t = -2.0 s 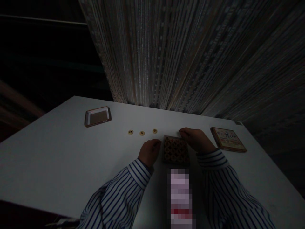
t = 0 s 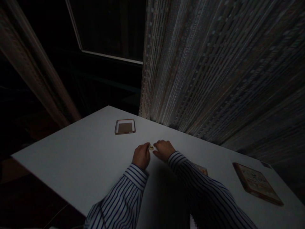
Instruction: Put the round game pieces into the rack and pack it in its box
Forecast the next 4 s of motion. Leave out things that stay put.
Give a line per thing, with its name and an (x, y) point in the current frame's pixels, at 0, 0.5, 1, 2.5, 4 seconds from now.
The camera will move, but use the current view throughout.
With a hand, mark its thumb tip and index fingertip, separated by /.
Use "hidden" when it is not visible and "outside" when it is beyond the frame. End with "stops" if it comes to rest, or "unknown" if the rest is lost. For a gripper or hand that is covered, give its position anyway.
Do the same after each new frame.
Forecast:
round wooden game piece: (152, 148) (151, 148) (151, 146) (171, 153) (200, 153)
left hand: (147, 149)/(150, 143) (148, 149)/(150, 143) (148, 146)/(151, 143) (173, 158)/(171, 154) (211, 155)/(209, 154)
right hand: (153, 152)/(155, 148) (151, 149)/(152, 148) (151, 147)/(150, 145) (174, 161)/(172, 154) (208, 158)/(205, 153)

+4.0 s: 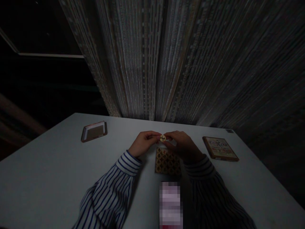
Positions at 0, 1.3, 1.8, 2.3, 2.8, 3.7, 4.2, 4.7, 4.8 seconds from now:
round wooden game piece: (163, 138) (162, 137) (161, 137) (160, 138) (161, 139) (164, 144) (165, 147) hidden hidden
left hand: (162, 139)/(163, 138) (161, 138)/(162, 137) (160, 138)/(160, 136) (160, 139)/(160, 137) (160, 138)/(159, 137) (156, 142)/(158, 143) (155, 141)/(157, 143) stops
right hand: (163, 142)/(163, 138) (162, 143)/(163, 138) (161, 142)/(162, 139) (163, 138)/(160, 139) (161, 144)/(158, 138) (164, 147)/(163, 145) (166, 150)/(165, 148) (165, 151)/(165, 151) (165, 151)/(165, 151)

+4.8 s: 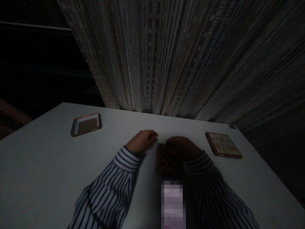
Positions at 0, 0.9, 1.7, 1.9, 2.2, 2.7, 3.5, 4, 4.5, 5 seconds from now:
left hand: (156, 138)/(159, 137) (156, 139)/(158, 134) (156, 138)/(158, 133) (156, 138)/(158, 134) (156, 138)/(158, 133) (156, 138)/(157, 134) (151, 130)/(152, 131) (150, 127)/(150, 128) (146, 128)/(146, 129) (129, 135)/(132, 135)
right hand: (168, 148)/(168, 147) (167, 148)/(168, 148) (167, 148)/(168, 147) (167, 147)/(167, 147) (167, 148)/(167, 148) (168, 147)/(167, 148) (174, 136)/(174, 139) (174, 133)/(172, 135) (176, 131)/(173, 133) (168, 135)/(164, 135)

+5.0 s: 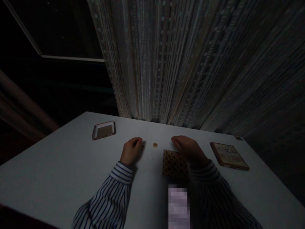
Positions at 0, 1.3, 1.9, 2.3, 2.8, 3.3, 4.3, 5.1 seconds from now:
round wooden game piece: (142, 148) (140, 146) (141, 145) (144, 146) (151, 150) (155, 151) (181, 145) (184, 147)
left hand: (141, 140)/(143, 140) (137, 146)/(140, 141) (139, 143)/(139, 140) (143, 146)/(144, 144) (149, 150)/(151, 148) (156, 153)/(155, 150) (180, 144)/(180, 144) (179, 143)/(180, 144)
right hand: (173, 140)/(170, 141) (141, 148)/(143, 146) (142, 147)/(145, 144) (145, 149)/(147, 146) (152, 153)/(152, 148) (156, 156)/(156, 150) (179, 149)/(177, 144) (185, 152)/(183, 146)

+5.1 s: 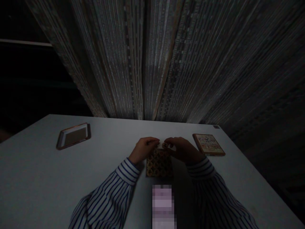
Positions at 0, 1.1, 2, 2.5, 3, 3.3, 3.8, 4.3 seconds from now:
round wooden game piece: (165, 146) (167, 151) (166, 152) (167, 152) (166, 152) hidden hidden hidden
left hand: (159, 143)/(161, 143) (150, 140)/(151, 141) stops
right hand: (166, 150)/(164, 144) (168, 155)/(167, 153) stops

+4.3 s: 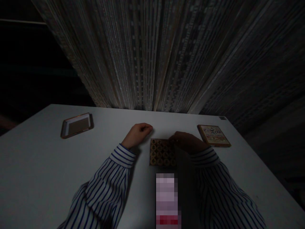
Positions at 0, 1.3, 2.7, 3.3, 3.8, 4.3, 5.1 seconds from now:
round wooden game piece: hidden (140, 134) (147, 128) (157, 130) stops
left hand: (153, 128)/(153, 129) (141, 134)/(141, 130) (149, 131)/(148, 128) (159, 135)/(159, 130) (159, 135)/(161, 130) (159, 136)/(160, 132) (159, 133)/(160, 130)
right hand: (174, 142)/(169, 143) (161, 131)/(160, 133) (161, 132)/(160, 133) (160, 131)/(159, 130) (160, 132)/(161, 131) (161, 129)/(161, 132) (160, 133)/(159, 131)

